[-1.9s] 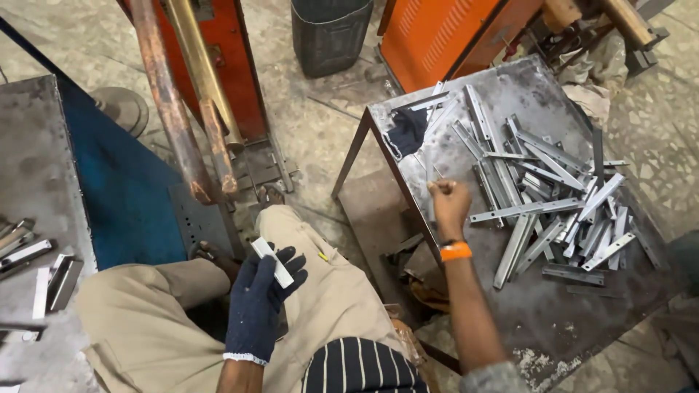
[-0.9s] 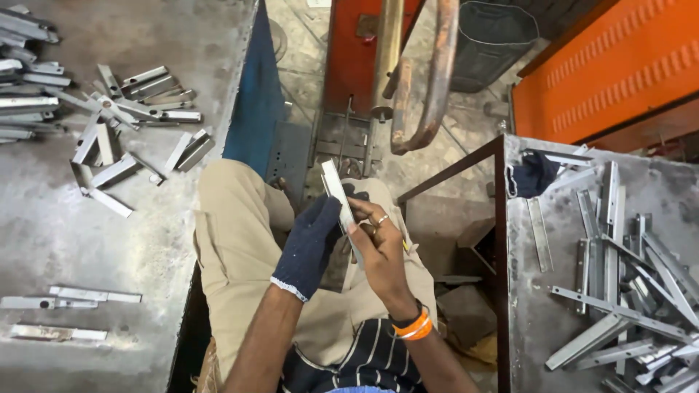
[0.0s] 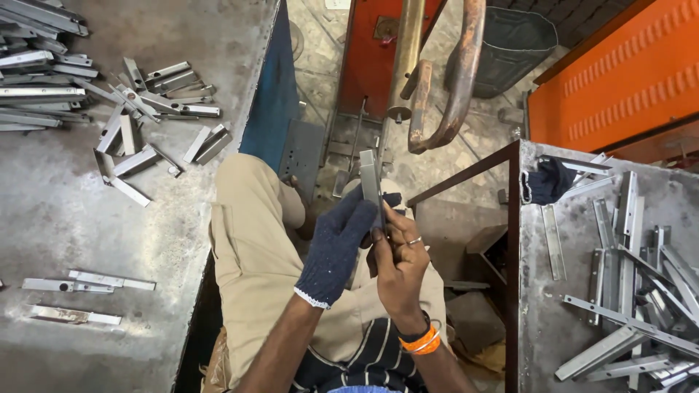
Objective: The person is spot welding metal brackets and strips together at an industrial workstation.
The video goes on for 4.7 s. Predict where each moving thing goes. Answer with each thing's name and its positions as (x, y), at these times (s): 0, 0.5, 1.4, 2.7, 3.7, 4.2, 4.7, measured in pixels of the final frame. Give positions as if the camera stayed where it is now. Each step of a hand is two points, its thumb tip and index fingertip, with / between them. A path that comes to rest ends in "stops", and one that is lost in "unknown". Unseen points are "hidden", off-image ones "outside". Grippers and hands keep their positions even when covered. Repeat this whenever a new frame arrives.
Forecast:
short metal channel bracket: (369, 177) (359, 173) (366, 173) (419, 157) (421, 86) (430, 102) (311, 136)
long metal strip: (375, 205) (368, 212) (374, 208) (422, 195) (419, 143) (427, 160) (330, 176)
left hand: (370, 208)/(380, 201) (362, 202)/(380, 198) (372, 203)/(383, 210) (429, 188)/(436, 200) (434, 165)/(422, 127) (445, 194)/(436, 148) (317, 175)/(323, 154)
right hand: (377, 233)/(384, 205) (370, 245)/(377, 203) (383, 234)/(387, 204) (431, 219)/(441, 192) (426, 167)/(442, 125) (431, 190)/(446, 152) (339, 199)/(344, 173)

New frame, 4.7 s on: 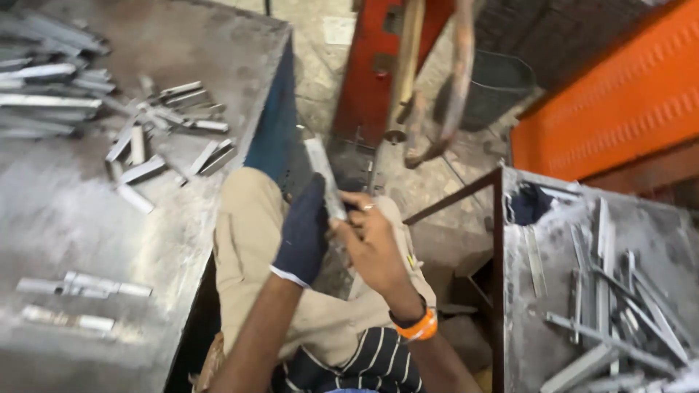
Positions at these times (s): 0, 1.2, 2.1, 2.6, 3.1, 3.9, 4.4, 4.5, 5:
short metal channel bracket: (317, 159) (36, 272) stops
long metal strip: (332, 199) outside stops
short metal channel bracket: (135, 198) (173, 227) (393, 227) (369, 228) (370, 221) (369, 194) (373, 195) stops
long metal strip: (534, 262) (534, 262) (534, 262) (539, 269) (379, 208) (374, 220) (379, 222) stops
left hand: (322, 197)/(329, 178) (184, 235)/(185, 238) (358, 215)/(370, 219) (335, 212)/(351, 219) (354, 220)/(361, 207) (371, 220)/(384, 207) (372, 227)/(374, 216) (370, 229)/(373, 220) (375, 224)/(389, 209)
right hand: (342, 221)/(348, 197) (306, 257)/(303, 245) (433, 242)/(439, 213) (540, 287)/(545, 290) (400, 236)/(401, 224) (380, 247)/(380, 235) (384, 248)/(387, 235) (385, 248)/(389, 234) (387, 250)/(392, 238)

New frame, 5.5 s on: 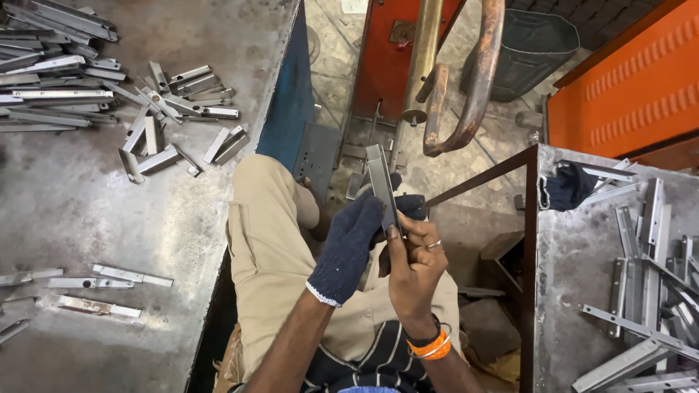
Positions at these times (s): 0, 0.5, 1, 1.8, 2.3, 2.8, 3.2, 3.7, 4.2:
short metal channel bracket: (378, 172) (376, 171) (385, 171) (440, 163) (453, 84) (460, 89) (461, 112) (209, 176) (67, 258)
long metal strip: (388, 205) (385, 206) (393, 205) (445, 197) (448, 148) (454, 154) (454, 166) (220, 193) (101, 272)
left hand: (376, 207)/(395, 202) (376, 205)/(392, 196) (379, 201)/(394, 197) (436, 188)/(455, 189) (435, 159)/(434, 140) (457, 188)/(444, 133) (440, 210)/(436, 167) (223, 196)/(223, 194) (186, 188)/(174, 187)
right hand: (392, 231)/(396, 217) (389, 231)/(392, 216) (393, 227)/(398, 220) (442, 219)/(450, 213) (443, 173)/(460, 133) (441, 177)/(463, 140) (445, 199)/(461, 176) (311, 234)/(311, 223) (306, 237)/(306, 225)

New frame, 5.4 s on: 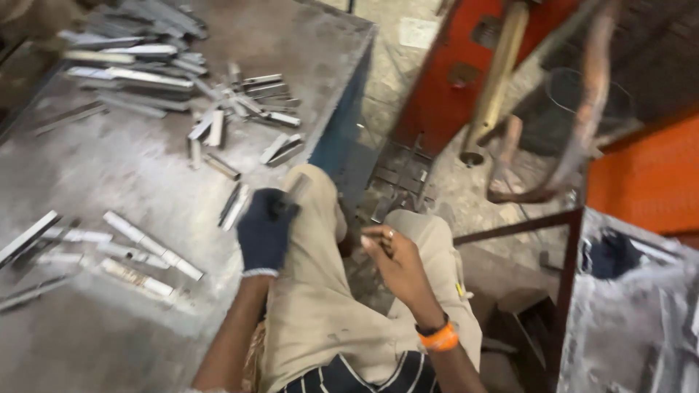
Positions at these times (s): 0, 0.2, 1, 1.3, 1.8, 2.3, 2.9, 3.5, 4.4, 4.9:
short metal channel bracket: (293, 194) (407, 233) (486, 277) (487, 282) (490, 288) (478, 282) (471, 278) (457, 274) (442, 259) (446, 236)
long metal strip: hidden hidden hidden hidden hidden (656, 352) (633, 308) (581, 258) (464, 265) (445, 268)
left hand: (296, 208)/(280, 198) (395, 244)/(386, 213) (493, 287)/(488, 273) (494, 288)/(489, 277) (495, 292)/(491, 282) (486, 286)/(481, 275) (472, 270)/(475, 268) (460, 267)/(462, 265) (434, 252)/(447, 248) (437, 247)/(452, 241)
right hand: (366, 243)/(363, 234) (409, 230)/(405, 231) (664, 360)/outside (629, 334)/(686, 361) (622, 316)/(672, 341) (625, 341)/(631, 347) (660, 317)/(655, 313) (561, 247)/(574, 254) (457, 299)/(473, 266) (440, 289)/(446, 262)

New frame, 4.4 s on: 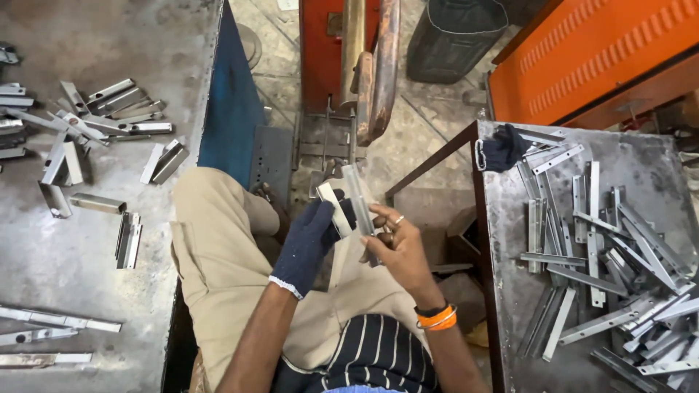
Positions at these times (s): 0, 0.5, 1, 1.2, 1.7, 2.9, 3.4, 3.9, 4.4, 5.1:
short metal channel bracket: (334, 210) (321, 185) (332, 181) (335, 182) (336, 181) (366, 139) (370, 140) (372, 81) (372, 83) (166, 191)
long metal strip: (360, 207) (336, 217) (345, 213) (347, 213) (348, 214) (374, 179) (378, 190) (376, 140) (379, 145) (182, 203)
left hand: (326, 206)/(341, 198) (320, 199)/(337, 189) (334, 207)/(345, 204) (330, 215)/(334, 200) (334, 209)/(344, 194) (361, 157)/(372, 155) (366, 159)/(357, 142) (376, 171)/(362, 130) (381, 179)/(365, 131) (188, 207)/(206, 201)
right hand: (364, 241)/(370, 206) (338, 237)/(336, 210) (351, 234)/(354, 212) (354, 234)/(358, 214) (354, 235)/(358, 216) (374, 200)/(379, 188) (380, 215)/(390, 181) (371, 169)/(384, 129) (376, 178)/(387, 142) (246, 249)/(245, 227)

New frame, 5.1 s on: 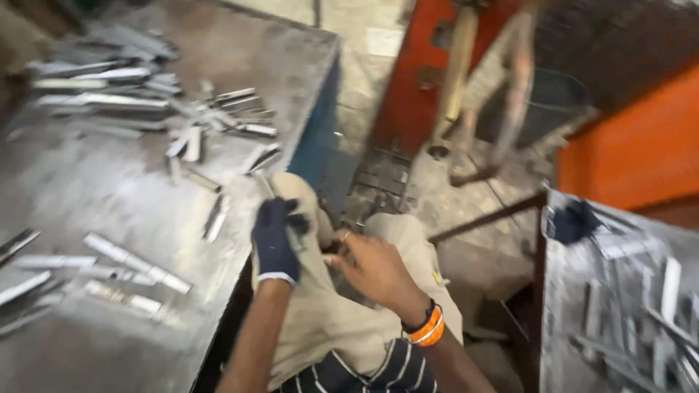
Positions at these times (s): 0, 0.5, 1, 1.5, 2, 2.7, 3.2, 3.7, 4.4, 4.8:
short metal channel bracket: (266, 186) (155, 261) (167, 266) stops
long metal strip: (273, 199) (120, 255) (132, 261) stops
short metal channel bracket: (220, 218) (220, 218) (295, 208) (426, 229) (418, 242) (419, 246) (418, 248) (432, 257) (414, 223) (390, 208)
long metal strip: hidden hidden hidden hidden (619, 306) (586, 279) (614, 267) (484, 275) (417, 267) (407, 245)
left hand: (279, 204)/(292, 202) (213, 229)/(200, 227) (281, 218)/(279, 224) (414, 238)/(419, 227) (416, 235)/(427, 238) (416, 236)/(431, 241) (417, 239)/(432, 244) (431, 247)/(449, 260) (418, 251)/(425, 253) (404, 233)/(412, 229)
right hand: (329, 255)/(331, 235) (320, 276)/(324, 255) (344, 240)/(346, 221) (444, 245)/(444, 241) (615, 318)/(614, 329) (569, 287)/(566, 287) (587, 270)/(593, 271) (532, 255)/(530, 248) (440, 250)/(445, 235) (414, 263)/(419, 254)

